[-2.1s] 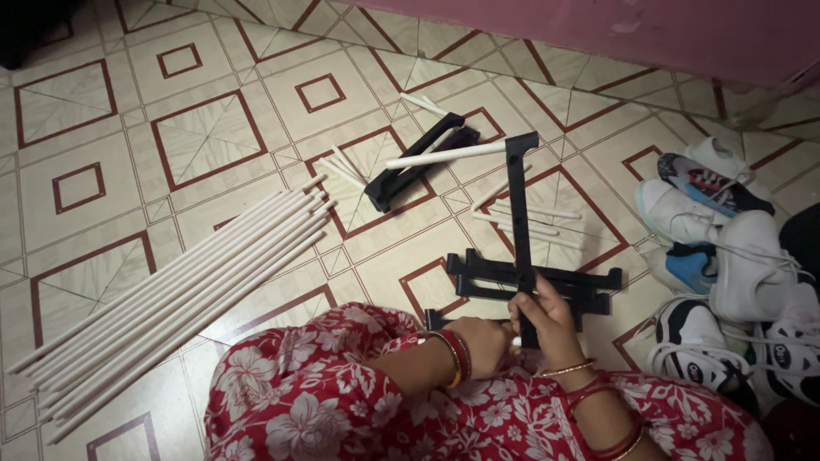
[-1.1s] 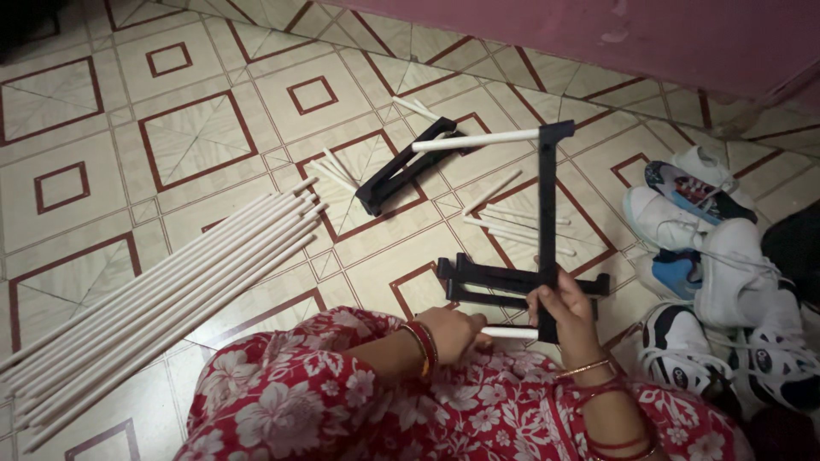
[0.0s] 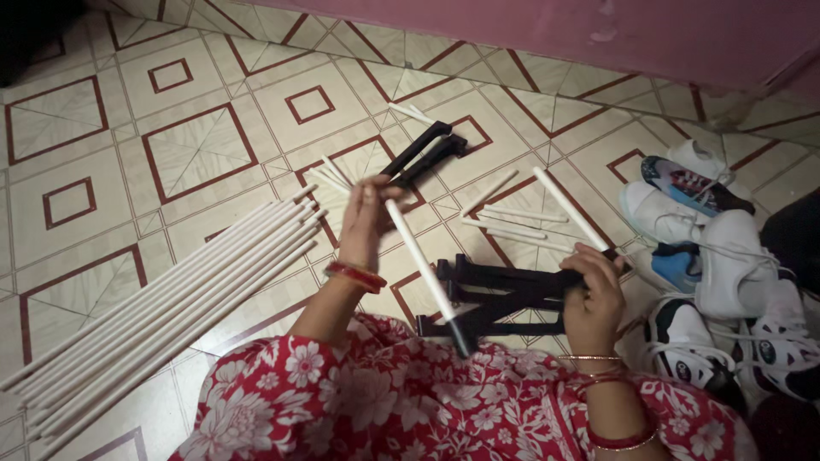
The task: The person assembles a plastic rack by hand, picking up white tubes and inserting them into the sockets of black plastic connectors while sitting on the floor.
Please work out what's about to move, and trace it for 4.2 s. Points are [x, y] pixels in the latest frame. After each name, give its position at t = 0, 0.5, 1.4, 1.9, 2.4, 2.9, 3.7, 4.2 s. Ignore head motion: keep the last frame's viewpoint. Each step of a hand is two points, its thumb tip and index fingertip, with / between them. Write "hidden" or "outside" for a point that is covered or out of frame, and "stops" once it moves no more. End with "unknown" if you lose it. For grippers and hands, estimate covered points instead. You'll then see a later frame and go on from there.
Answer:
black plastic connector with white tube attached: [532, 297] [567, 277] [481, 251] [524, 244] [501, 243] [485, 248] [517, 238] [522, 238]
short white tube: [420, 260] [421, 273] [457, 360] [452, 340] [466, 355] [463, 363] [467, 347] [477, 345]
left hand: [372, 183]/[389, 178] [495, 334]/[511, 282] [487, 366]/[489, 358] [473, 365]/[487, 344] [499, 362]/[507, 347] [512, 363]/[508, 378] [510, 359]/[495, 365] [484, 361]/[482, 347]
right hand: [578, 286]/[567, 266] [562, 290]/[577, 253] [494, 305]/[484, 294] [515, 287]/[509, 278] [504, 302]/[497, 282] [498, 304]/[489, 298] [514, 293]/[509, 274] [517, 293]/[512, 269]

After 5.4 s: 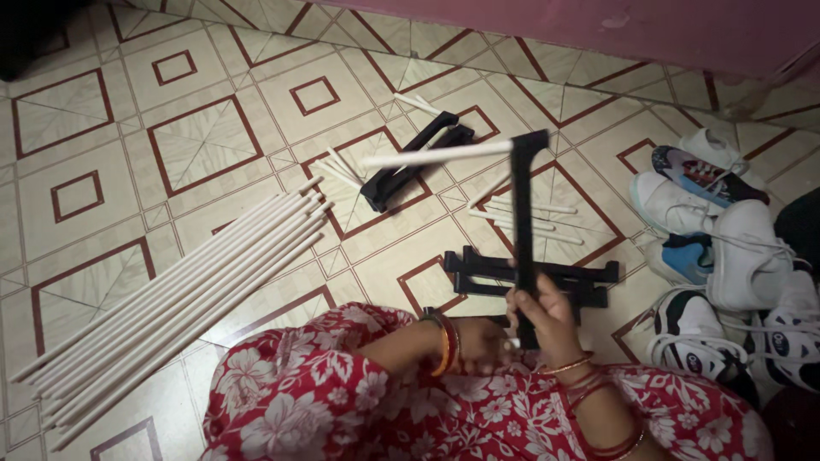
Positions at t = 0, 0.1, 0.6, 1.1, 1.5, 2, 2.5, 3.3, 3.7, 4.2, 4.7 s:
black plastic connector with white tube attached: [524, 237] [505, 248] [541, 240] [523, 249] [534, 247] [531, 247] [582, 245] [424, 168] [416, 156] [416, 154] [412, 163]
short white tube: [477, 347] [473, 356] [463, 335] [459, 350] [459, 339] [457, 339] [462, 293] [339, 175] [334, 179] [341, 198] [344, 199]
left hand: [501, 361]/[509, 364] [499, 372]/[506, 373] [493, 357]/[495, 342] [504, 373]/[499, 367] [479, 384]/[491, 357] [490, 367]/[512, 361] [502, 346]/[515, 303] [391, 202]/[392, 203] [391, 196]/[386, 191] [387, 194]/[387, 186] [430, 207]/[431, 205]
right hand: [520, 292]/[515, 266] [509, 301]/[503, 272] [527, 287]/[524, 264] [513, 298]/[505, 283] [518, 292]/[512, 278] [514, 296]/[510, 277] [543, 280]/[544, 265] [509, 291]/[526, 250] [501, 292]/[516, 250] [502, 292]/[517, 251] [563, 275]/[579, 261]

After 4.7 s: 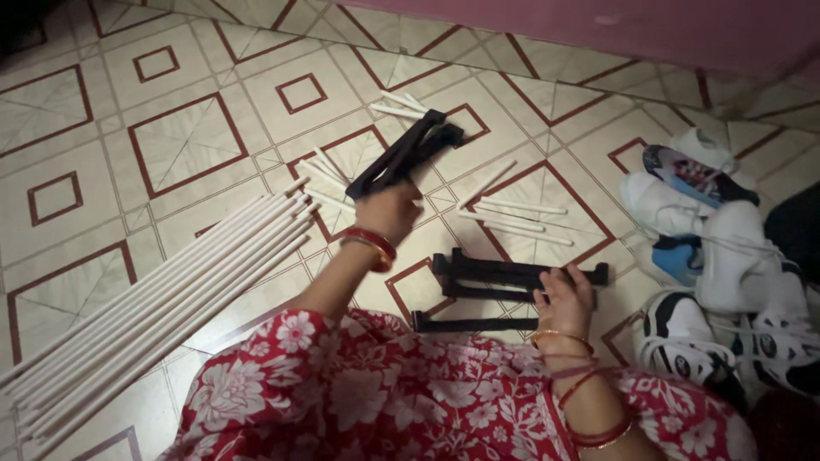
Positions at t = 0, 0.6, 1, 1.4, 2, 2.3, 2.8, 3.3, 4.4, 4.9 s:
black plastic connector: [489, 324] [498, 325] [495, 319] [521, 281] [657, 298] [638, 289] [621, 278] [619, 274] [653, 233] [723, 216]
short white tube: [529, 234] [529, 234] [529, 234] [529, 234] [529, 234] [529, 234] [536, 249] [481, 244] [538, 270] [545, 315]
left hand: [418, 209]/[419, 207] [480, 327]/[486, 309] [459, 334]/[469, 309] [481, 298]/[487, 290] [519, 305]/[519, 299] [521, 256]/[522, 249] [521, 238]/[518, 236] [464, 261]/[460, 257] [506, 292]/[516, 289] [503, 318]/[530, 306]
right hand: [552, 277]/[568, 263] [564, 281]/[573, 270] [572, 282]/[593, 279] [575, 286]/[570, 274] [691, 281]/[667, 277] [681, 273]/[651, 274] [662, 261]/[638, 255] [663, 257]/[631, 249] [628, 271]/[602, 239] [675, 275]/[644, 228]

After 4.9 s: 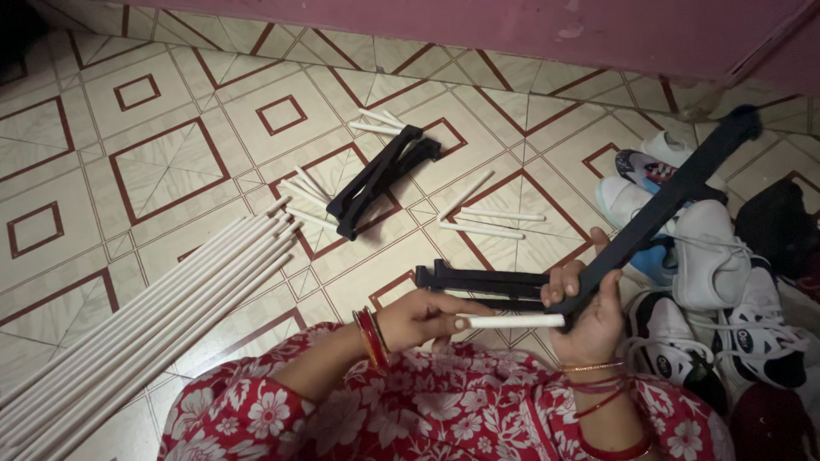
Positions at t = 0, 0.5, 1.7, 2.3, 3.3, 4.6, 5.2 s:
black plastic connector: [656, 214] [631, 196] [524, 220] [500, 234] [461, 250] [460, 248] [467, 257]
short white tube: [506, 321] [486, 318] [477, 344] [469, 358] [440, 389] [449, 375] [449, 369]
left hand: [464, 328]/[491, 314] [449, 322]/[474, 310] [461, 358]/[459, 373] [464, 377]/[476, 374] [475, 392]/[476, 399] [488, 371]/[493, 369] [485, 384]/[476, 362]
right hand: [623, 274]/[594, 229] [588, 276]/[570, 235] [519, 295]/[510, 269] [507, 292]/[494, 275] [482, 314]/[468, 289] [471, 316]/[457, 295] [477, 310]/[466, 291]

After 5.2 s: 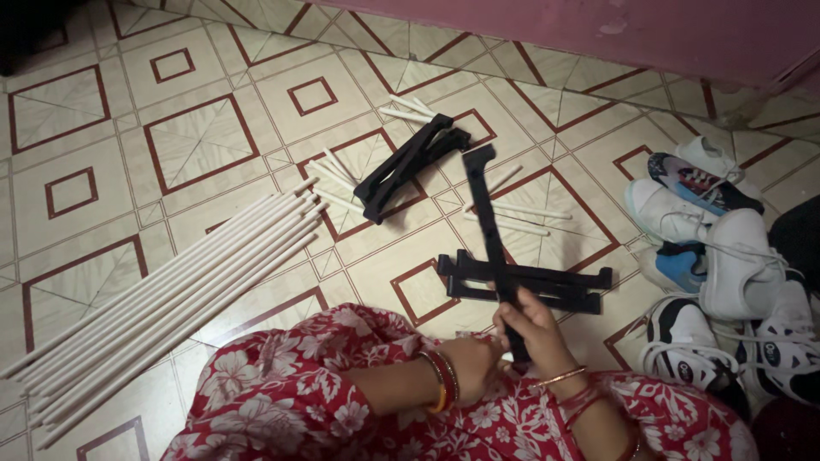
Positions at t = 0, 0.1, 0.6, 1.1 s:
left hand: [504, 380]/[495, 358] [506, 375]/[497, 353] [502, 371]/[502, 374] [504, 369]/[494, 356]
right hand: [502, 306]/[491, 287] [507, 306]/[496, 283] [496, 322]/[486, 302] [501, 306]/[493, 282]

